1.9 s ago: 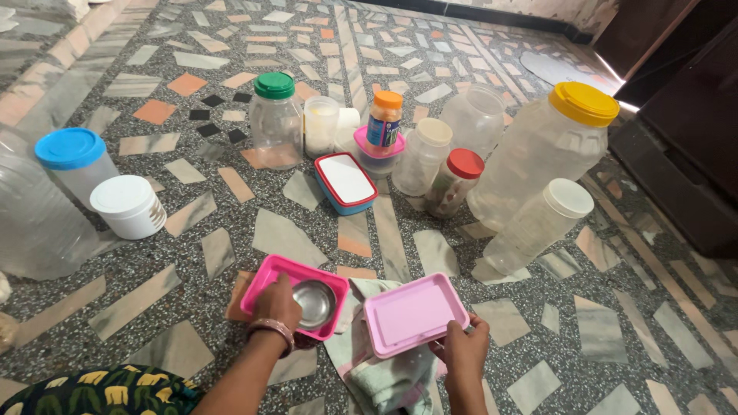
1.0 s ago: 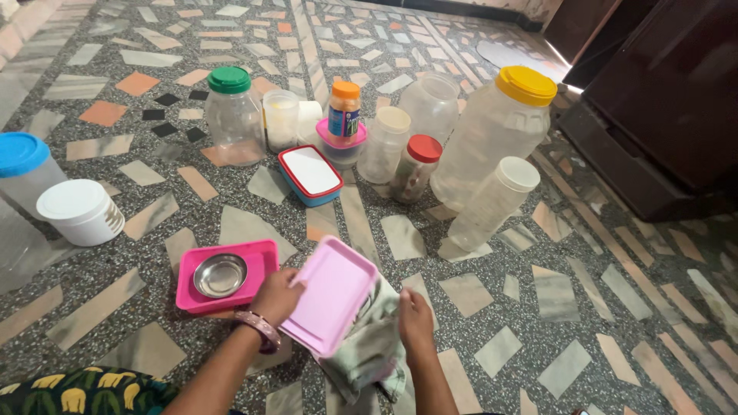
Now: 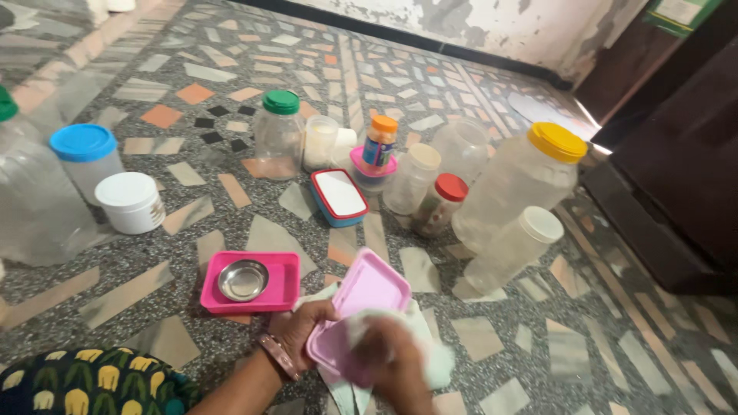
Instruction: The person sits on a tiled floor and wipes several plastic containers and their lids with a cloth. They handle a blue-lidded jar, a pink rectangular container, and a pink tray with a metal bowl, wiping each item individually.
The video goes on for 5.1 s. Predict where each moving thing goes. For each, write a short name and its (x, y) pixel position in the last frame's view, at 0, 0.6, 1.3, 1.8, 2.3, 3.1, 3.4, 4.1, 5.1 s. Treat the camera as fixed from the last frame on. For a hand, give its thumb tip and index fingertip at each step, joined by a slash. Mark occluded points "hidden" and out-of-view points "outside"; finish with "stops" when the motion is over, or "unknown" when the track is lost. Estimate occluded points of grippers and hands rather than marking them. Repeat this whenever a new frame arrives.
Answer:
light pink rectangular lid: (362, 302) (373, 301) (356, 298) (362, 295) (357, 314) (348, 298) (358, 297) (361, 309) (357, 332)
pale green cloth: (406, 344) (403, 349) (402, 342) (406, 345) (410, 344) (403, 340) (408, 344) (371, 315) (376, 345)
left hand: (337, 310)/(360, 297) (340, 281)/(367, 298) (331, 284)/(367, 294) (328, 282)/(363, 292) (338, 294)/(371, 298) (321, 279)/(350, 285) (328, 277)/(360, 286) (340, 291)/(376, 302) (352, 302)/(379, 309)
right hand: (355, 359)/(368, 319) (330, 357)/(339, 318) (312, 382)/(355, 325) (314, 384)/(342, 320) (342, 329)/(392, 285) (330, 377)/(354, 342) (340, 372)/(346, 343) (371, 323)/(379, 300) (377, 308)/(389, 282)

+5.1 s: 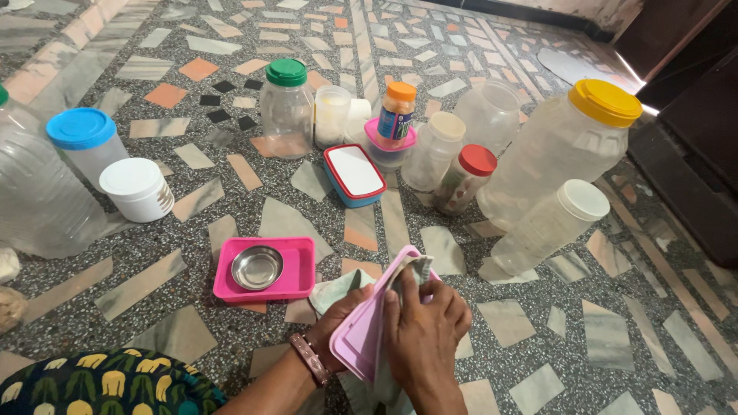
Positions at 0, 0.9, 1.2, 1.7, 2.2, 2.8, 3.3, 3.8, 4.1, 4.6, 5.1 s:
light pink rectangular lid: (371, 319) (376, 297) (377, 294) (376, 326) (393, 316) (361, 276) (371, 278) (378, 285) (382, 306) (386, 286) (406, 303)
pale green cloth: (392, 334) (390, 330) (396, 333) (391, 343) (410, 341) (405, 324) (396, 365) (380, 315) (394, 330) (409, 343) (395, 357)
left hand: (366, 288)/(396, 295) (354, 274)/(391, 280) (354, 274)/(388, 280) (383, 287)/(409, 299) (394, 291)/(415, 280) (344, 260)/(368, 269) (333, 260)/(360, 251) (342, 261)/(380, 274) (352, 275)/(400, 276) (347, 267)/(392, 282) (386, 294)/(421, 295)
right hand: (393, 296)/(406, 267) (377, 347)/(390, 326) (373, 355)/(377, 348) (402, 301)/(402, 287) (439, 286)/(440, 268) (359, 342)/(361, 312) (432, 305)/(441, 300) (365, 342)/(351, 323) (405, 306)/(407, 272) (341, 356)/(370, 299) (439, 299)/(446, 276)

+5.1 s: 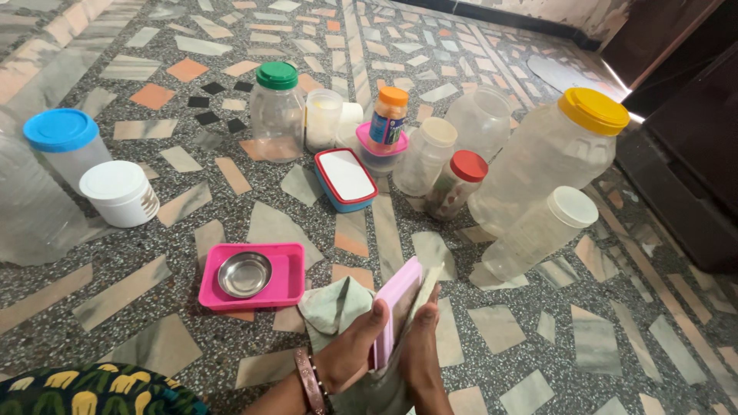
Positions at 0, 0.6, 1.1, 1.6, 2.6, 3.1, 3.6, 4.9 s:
light pink rectangular lid: (397, 309) (385, 309) (372, 325) (366, 325) (363, 329) (382, 331) (367, 335) (390, 316)
pale green cloth: (386, 363) (386, 370) (370, 385) (367, 388) (365, 393) (377, 387) (365, 391) (388, 371)
left hand: (377, 301)/(412, 300) (392, 325)/(399, 317) (378, 340)/(377, 329) (376, 338)/(379, 332) (376, 345)/(387, 327) (380, 345)/(384, 332) (373, 343)/(382, 331) (381, 330)/(392, 310)
right hand: (430, 304)/(437, 280) (410, 311)/(410, 281) (400, 323)/(398, 304) (388, 324)/(384, 307) (383, 334)/(378, 313) (416, 327)/(416, 304) (382, 337)/(375, 315) (428, 305)/(428, 292)

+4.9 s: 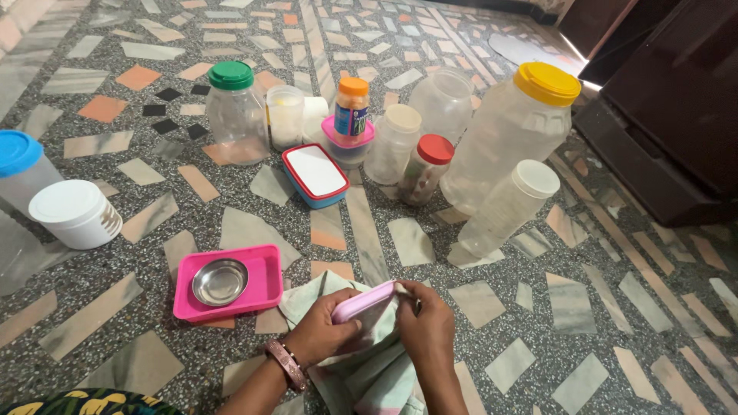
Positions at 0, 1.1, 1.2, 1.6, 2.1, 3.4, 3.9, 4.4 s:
light pink rectangular lid: (367, 309) (365, 308) (365, 308) (361, 309) (355, 309) (352, 306) stops
pale green cloth: (369, 363) (365, 363) (366, 365) (360, 366) (362, 372) (355, 374) (348, 375) (349, 376)
right hand: (403, 294)/(402, 281) (395, 291)/(393, 281) (395, 288)/(395, 276) (393, 289)/(393, 280) (375, 300)/(372, 291) (370, 300)/(362, 291) (366, 311)/(350, 300) (360, 309)/(350, 300)

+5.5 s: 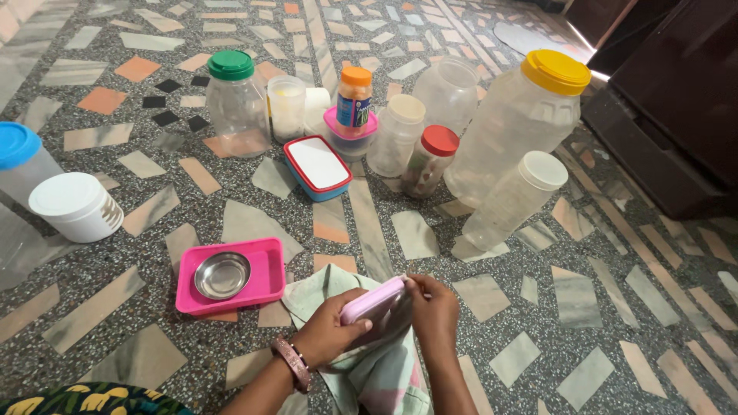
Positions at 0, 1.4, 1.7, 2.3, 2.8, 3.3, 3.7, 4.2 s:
light pink rectangular lid: (374, 305) (353, 301) (362, 312) (352, 311) (341, 310) (361, 314) (343, 304) (344, 306)
pale green cloth: (375, 363) (359, 372) (370, 366) (366, 367) (354, 368) (374, 363) (357, 364) (353, 368)
left hand: (372, 326)/(378, 300) (349, 310)/(338, 305) (348, 319)/(351, 303) (346, 313)/(339, 304) (345, 312)/(344, 300) (351, 316)/(342, 306) (352, 313)/(347, 301) (349, 321)/(359, 297)
right hand: (411, 279)/(412, 274) (362, 306)/(364, 294) (404, 290)/(407, 283) (384, 295)/(387, 284) (362, 301)/(361, 291) (397, 289)/(400, 285) (366, 296)/(369, 290) (361, 304)/(355, 289)

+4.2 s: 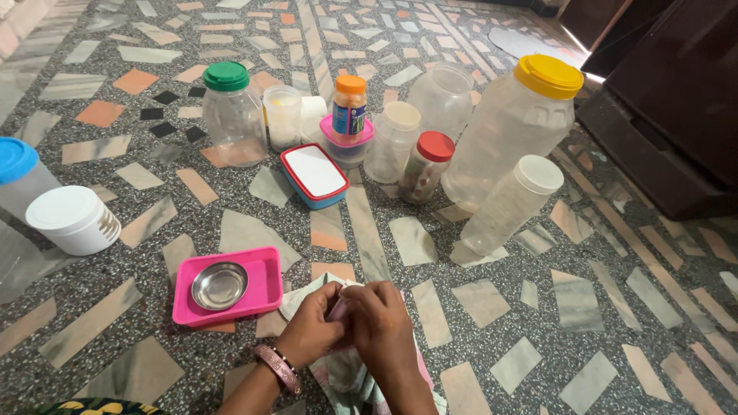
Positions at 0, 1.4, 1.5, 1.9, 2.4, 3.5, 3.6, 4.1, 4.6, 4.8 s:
light pink rectangular lid: (339, 311) (342, 317) (343, 315) (353, 318) (356, 317) (355, 303) (351, 299) (354, 318) (347, 322) (342, 325)
pale green cloth: (348, 375) (352, 374) (352, 373) (358, 371) (360, 372) (366, 366) (366, 366) (355, 374) (345, 381) (341, 382)
left hand: (345, 326)/(354, 302) (354, 329)/(356, 315) (351, 330)/(358, 311) (357, 329)/(357, 316) (353, 323)/(343, 313) (335, 293)/(335, 281) (324, 290)/(327, 277) (354, 327)/(361, 305) (354, 318)/(360, 302) (345, 321)/(355, 292)
right hand: (356, 309)/(349, 294) (356, 306)/(356, 298) (357, 304)/(357, 294) (373, 300)/(374, 294) (390, 302)/(387, 295) (411, 293)/(399, 291) (417, 287)/(404, 284) (392, 288)/(387, 279) (372, 300)/(368, 287) (349, 309)/(344, 299)

